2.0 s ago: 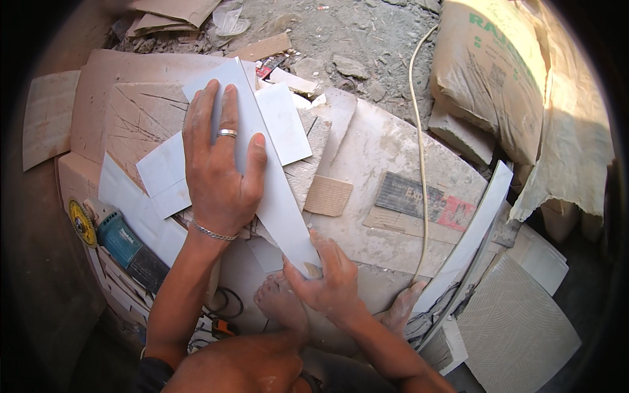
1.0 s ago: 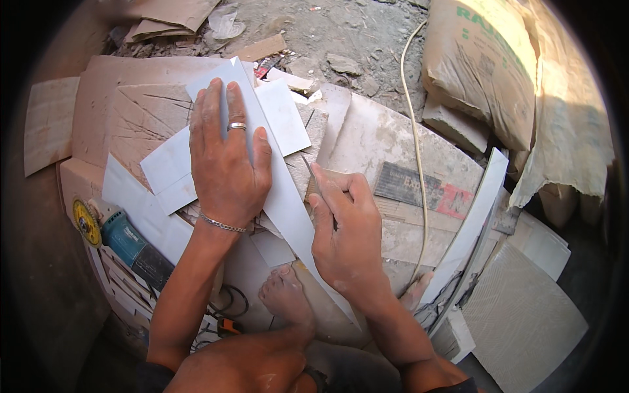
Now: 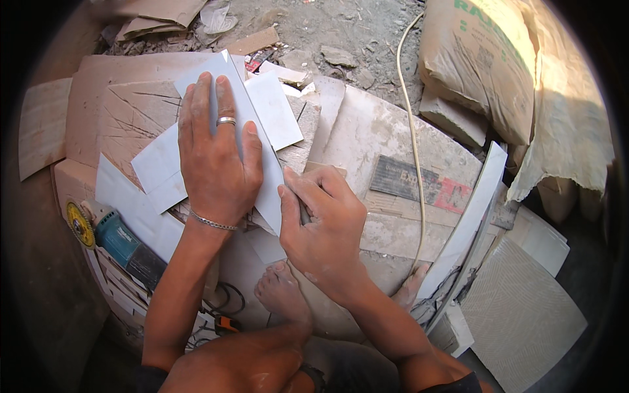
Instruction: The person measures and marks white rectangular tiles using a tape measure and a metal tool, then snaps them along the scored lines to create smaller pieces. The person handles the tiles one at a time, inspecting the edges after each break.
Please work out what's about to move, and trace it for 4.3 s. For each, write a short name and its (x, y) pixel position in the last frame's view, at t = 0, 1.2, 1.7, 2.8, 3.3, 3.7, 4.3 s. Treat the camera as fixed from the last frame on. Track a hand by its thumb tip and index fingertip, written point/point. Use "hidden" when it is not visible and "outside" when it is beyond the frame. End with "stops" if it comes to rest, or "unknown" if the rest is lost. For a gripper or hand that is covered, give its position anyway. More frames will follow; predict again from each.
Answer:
flat metal file: (302, 206) (300, 200) (296, 183) (298, 188) (292, 182) (294, 183) (289, 178)
right hand: (285, 191)/(285, 171) (286, 185)/(284, 166) (278, 172)/(277, 154) (280, 172)/(280, 155) (276, 171)/(276, 154) (277, 168)/(277, 154) (274, 165)/(273, 150)

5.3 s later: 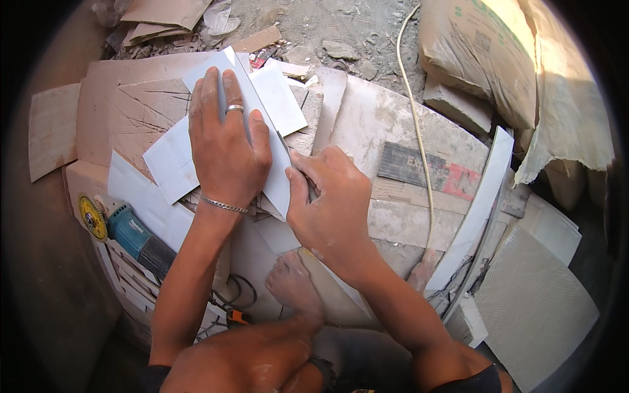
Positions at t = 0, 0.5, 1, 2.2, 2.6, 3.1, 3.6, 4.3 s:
long tapered white tile: (278, 177) (280, 179) (278, 177) (281, 160) (275, 165) (267, 170) (428, 85) (302, 110)
rectangular white marked tile: (226, 136) (226, 136) (226, 136) (226, 136) (226, 136) (226, 136) (234, 120) (113, 214)
flat metal file: (310, 184) (308, 191) (309, 189) (290, 164) (297, 174) (303, 191) (486, 147) (391, 135)
right hand: (294, 171)/(292, 156) (294, 175)/(292, 159) (295, 174)/(294, 159) (285, 160)/(281, 149) (292, 169)/(290, 160) (282, 223)/(314, 188) (432, 171)/(462, 130) (374, 159)/(384, 121)

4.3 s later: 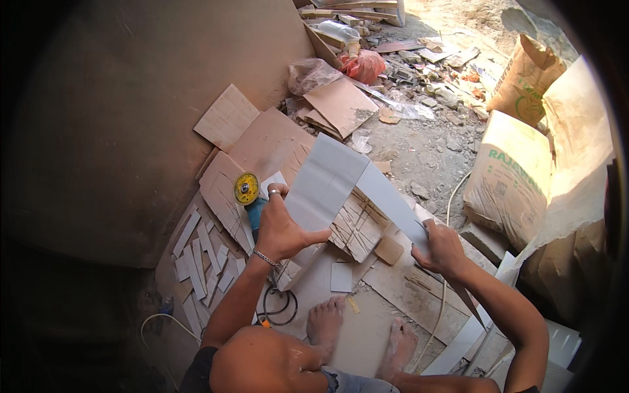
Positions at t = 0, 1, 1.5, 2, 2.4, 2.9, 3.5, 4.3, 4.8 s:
long tapered white tile: (393, 204) (350, 196) stops
rectangular white marked tile: (322, 185) (269, 263) (293, 261) (314, 282) (338, 276) (351, 295) (379, 252) (365, 275) (323, 284)
flat metal file: (429, 236) (311, 234) (340, 214) (357, 238) (381, 238) (389, 247) (430, 223) (415, 247) (375, 247)
left hand: (327, 231)/(293, 193) (285, 299)/(246, 277) (304, 294)/(273, 264) (306, 277)/(296, 277) (328, 278)/(326, 278) (310, 219)/(319, 227) (319, 298)/(312, 301) (321, 244)/(330, 251) (308, 320)/(309, 297)
right hand: (416, 247)/(427, 228) (291, 251)/(299, 206) (313, 224)/(331, 206) (337, 253)/(349, 241) (352, 229)/(357, 235) (360, 240)/(360, 248) (407, 200)/(406, 210) (396, 224)/(394, 232) (352, 230)/(353, 239)

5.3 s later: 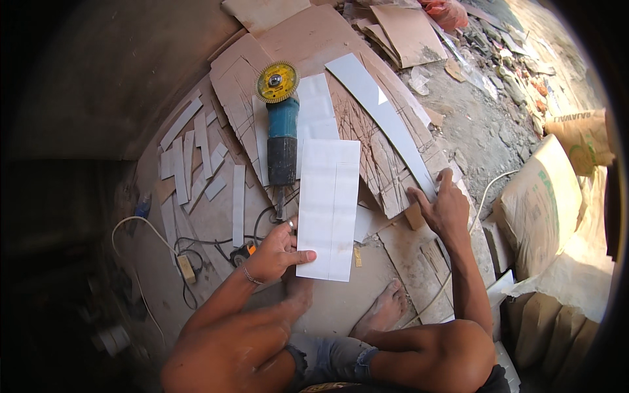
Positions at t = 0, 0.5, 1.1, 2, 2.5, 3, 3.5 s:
long tapered white tile: (393, 126) (411, 132) (448, 131) (503, 148) (515, 171) (498, 144) (353, 87)
rectangular white marked tile: (328, 208) (364, 195) (385, 181) (396, 182) (400, 165) (410, 163) (349, 137)
flat metal file: (440, 192) (450, 195) (472, 222) (488, 262) (485, 292) (484, 275) (423, 240)
left hand: (318, 255)/(316, 221) (357, 234)/(352, 205) (382, 214)/(375, 194) (396, 152)/(384, 150) (419, 144)/(393, 130) (429, 146)/(425, 134) (383, 167)/(400, 147)
right hand: (413, 188)/(441, 180) (431, 187)/(444, 175) (454, 208)/(462, 203) (483, 223)/(488, 217) (486, 253)/(492, 247) (479, 236)/(486, 225) (392, 200)/(403, 174)

